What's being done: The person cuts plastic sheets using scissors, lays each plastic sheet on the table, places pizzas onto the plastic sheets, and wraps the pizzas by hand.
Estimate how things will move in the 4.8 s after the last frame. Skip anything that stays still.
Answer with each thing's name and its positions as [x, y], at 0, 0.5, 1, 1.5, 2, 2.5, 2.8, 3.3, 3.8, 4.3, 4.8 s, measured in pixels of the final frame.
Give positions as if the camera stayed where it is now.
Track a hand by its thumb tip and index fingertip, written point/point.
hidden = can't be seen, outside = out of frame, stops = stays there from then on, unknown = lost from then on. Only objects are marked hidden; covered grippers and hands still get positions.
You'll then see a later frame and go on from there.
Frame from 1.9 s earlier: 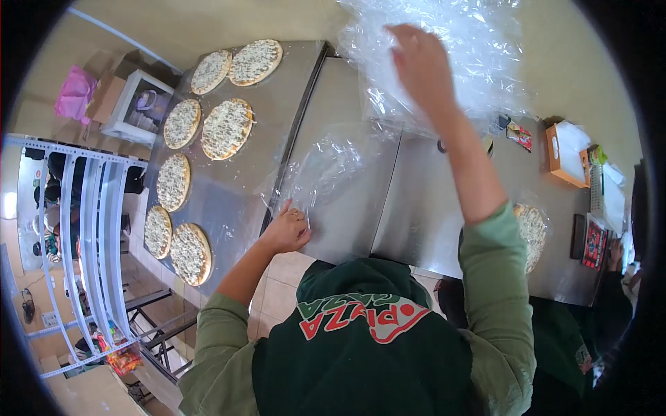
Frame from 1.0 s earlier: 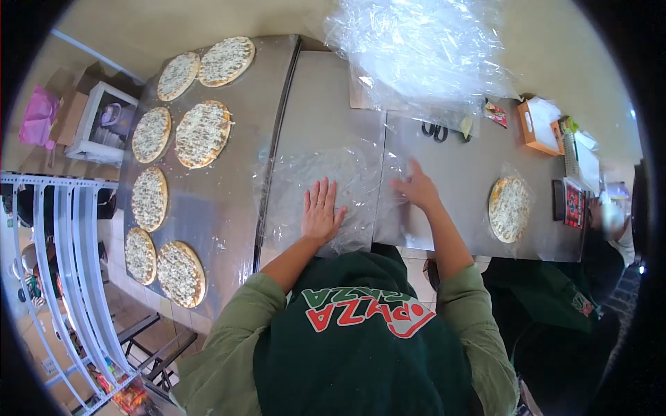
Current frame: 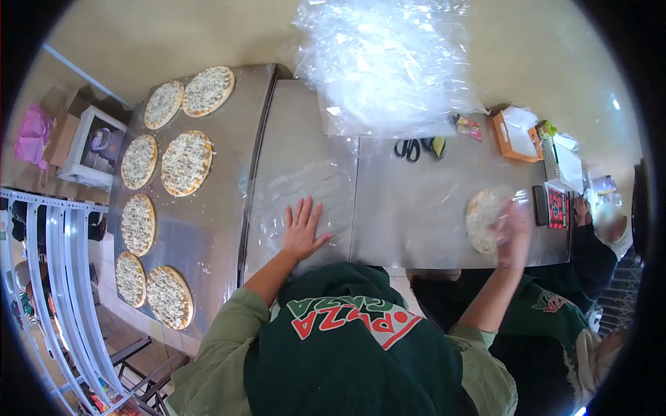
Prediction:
clear plastic sheet: [302, 211] [296, 210] [316, 198] [347, 194] [354, 196] [349, 199] [333, 211] [351, 225] [359, 230] [355, 230] [357, 236]
left hand: [329, 235]/[320, 205] [331, 235]/[331, 222] [308, 206]/[312, 208] [336, 163]/[329, 151] [366, 229]/[365, 231] [317, 190]/[321, 209] [315, 200]/[318, 216] [265, 205]/[266, 212] [336, 240]/[325, 197] [329, 213]/[314, 182] [305, 260]/[286, 224]
right hand: [512, 208]/[505, 198] [406, 53]/[414, 43] [410, 64]/[409, 24] [393, 199]/[384, 191] [380, 238]/[379, 227] [375, 222]/[367, 218] [346, 228]/[334, 232] [443, 213]/[443, 213] [453, 213]/[457, 210] [427, 204]/[436, 187] [419, 247]/[426, 218]

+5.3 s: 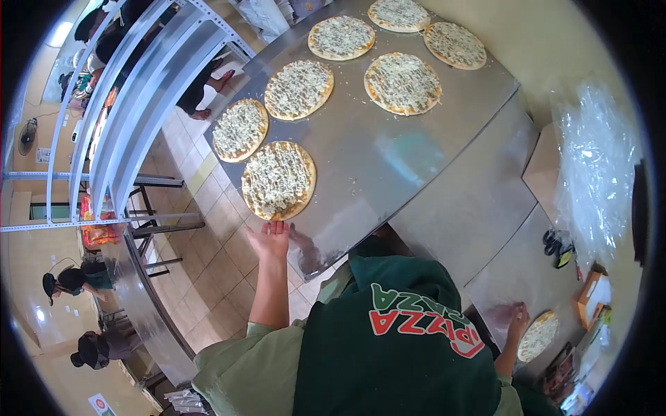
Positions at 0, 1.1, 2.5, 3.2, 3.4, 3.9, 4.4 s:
round cheese-topped pizza: [279, 180] [468, 244] [496, 265] stops
clear plastic sheet: [473, 276] [473, 276] [481, 248] [491, 275] [498, 280] [498, 282] [494, 278]
left hand: [244, 226]/[267, 220] [461, 217]/[476, 225] [471, 177]/[464, 172] [500, 269]/[519, 248] [510, 298]/[527, 291] [514, 311]/[541, 297] [541, 304]/[562, 296]
right hand: [515, 309]/[524, 302] [518, 317]/[529, 313] [446, 249]/[448, 249] [492, 314]/[490, 313] [518, 324]/[526, 328] [519, 323]/[522, 324] [518, 325]/[520, 324]

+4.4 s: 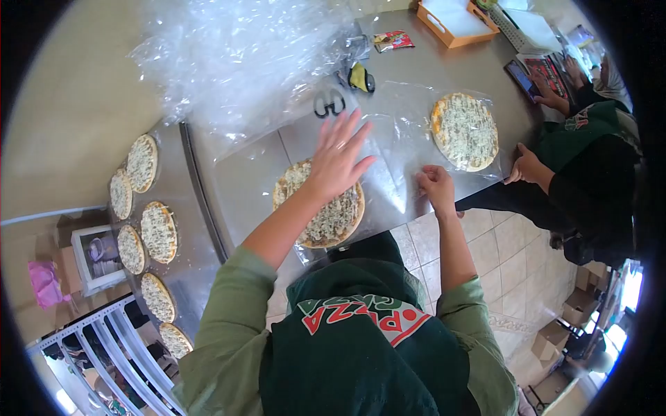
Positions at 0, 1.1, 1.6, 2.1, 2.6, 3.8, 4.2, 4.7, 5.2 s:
round cheese-topped pizza: [318, 204] [318, 204] [317, 202] [328, 208] [382, 158] [463, 127] stops
clear plastic sheet: [354, 190] [318, 206] [317, 204] [331, 210] [381, 161] [464, 129] stops
clear plastic sheet: hidden hidden hidden hidden hidden hidden [108, 51] [102, 149] [218, 217]
left hand: [372, 162]/[369, 123] [292, 189]/[283, 169] [258, 212]/[285, 214] [288, 203]/[312, 188] [349, 138]/[375, 134] [397, 112]/[394, 75] [123, 74]/[121, 74] [108, 193]/[115, 187] [219, 256]/[225, 247]
right hand: [420, 175]/[425, 168] [321, 251]/[317, 246] [340, 185]/[347, 176] [376, 179]/[376, 172] [474, 145]/[472, 147] [460, 181]/[465, 179] [280, 128]/[280, 101] [245, 72]/[240, 41] [203, 129]/[208, 89]

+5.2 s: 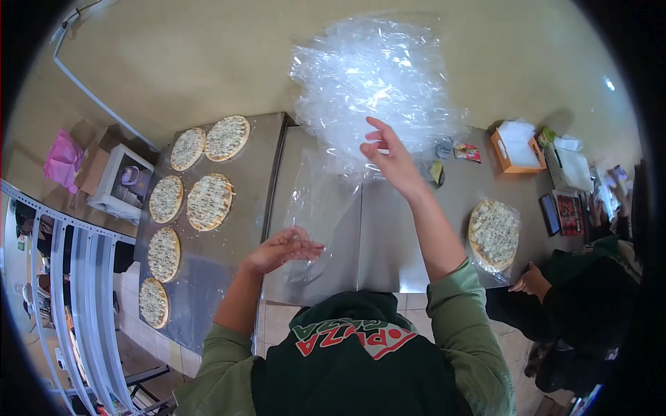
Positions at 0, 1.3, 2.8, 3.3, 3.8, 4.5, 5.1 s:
clear plastic sheet: [317, 213] [396, 226] [350, 260] [359, 264] stops
left hand: [299, 243]/[307, 239] [396, 229]/[390, 220] [263, 239]/[266, 247] [344, 273]/[343, 252] [340, 267]/[335, 227] [238, 237]/[220, 229] [193, 219]/[204, 203]
right hand: [361, 148]/[368, 125] [429, 237]/[436, 208] [432, 235]/[429, 238] [449, 241]/[453, 233] [417, 262]/[420, 224] [425, 263]/[419, 242] [425, 259]/[422, 244]

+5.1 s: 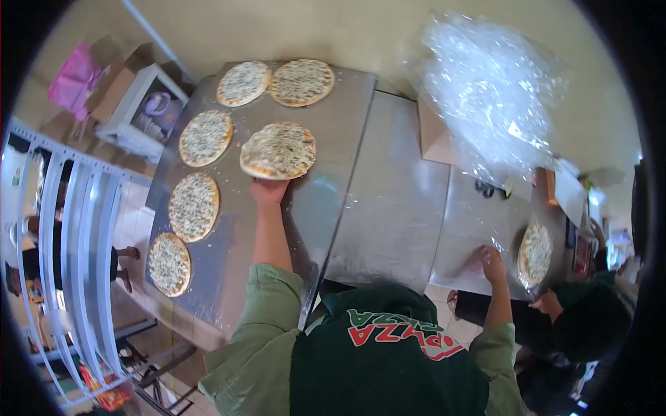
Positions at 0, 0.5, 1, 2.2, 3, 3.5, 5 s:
round cheese-topped pizza: [278, 151] [367, 210] [449, 241] [430, 240] stops
clear plastic sheet: [421, 248] [421, 248] [421, 248] [413, 239] [442, 241] [429, 242] [418, 237]
left hand: [249, 169]/[267, 152] [349, 206]/[368, 197] [441, 225]/[457, 228] [374, 167]/[370, 157] [450, 257]/[463, 227] [464, 213]/[455, 217] [391, 224]/[389, 231]
right hand: [484, 262]/[485, 248] [492, 258]/[490, 251] [495, 262]/[493, 254] [429, 274]/[428, 271] [499, 266]/[510, 262] [441, 282]/[443, 272] [448, 238]/[447, 230]

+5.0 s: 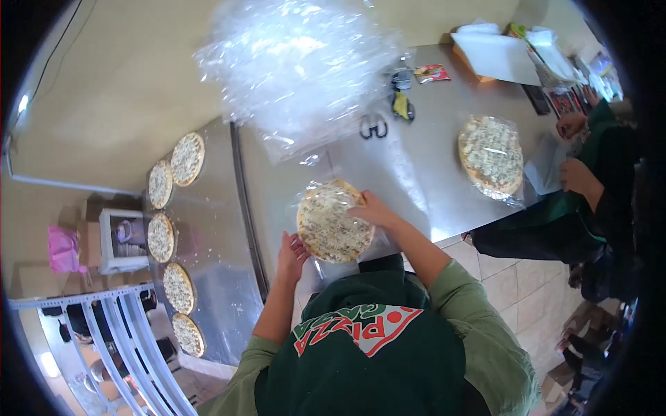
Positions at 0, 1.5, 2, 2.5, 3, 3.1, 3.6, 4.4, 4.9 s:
round cheese-topped pizza: [335, 222] [487, 147] [487, 147] [487, 147] [487, 147] [487, 147] [487, 147] hidden hidden
clear plastic sheet: [335, 222] [487, 150] [487, 150] [487, 150] [487, 150] [487, 150] [487, 150] hidden hidden
clear plastic sheet: hidden [276, 117] [282, 213] [308, 237] [313, 237] [312, 239] [283, 239] [306, 260] [337, 234]
left hand: [285, 232]/[299, 235] [267, 85]/[265, 88] [294, 257]/[298, 233] [328, 249]/[318, 238] [338, 241]/[322, 221] [338, 242]/[322, 221] [301, 235]/[308, 234] [281, 231]/[289, 249] [253, 248]/[251, 252]
right hand: [350, 211]/[355, 199] [253, 96]/[243, 64] [295, 94]/[294, 73] [342, 165]/[346, 159] [360, 219]/[359, 224] [364, 221]/[365, 223] [309, 232]/[309, 226] [325, 231]/[326, 238] [418, 178]/[418, 176]

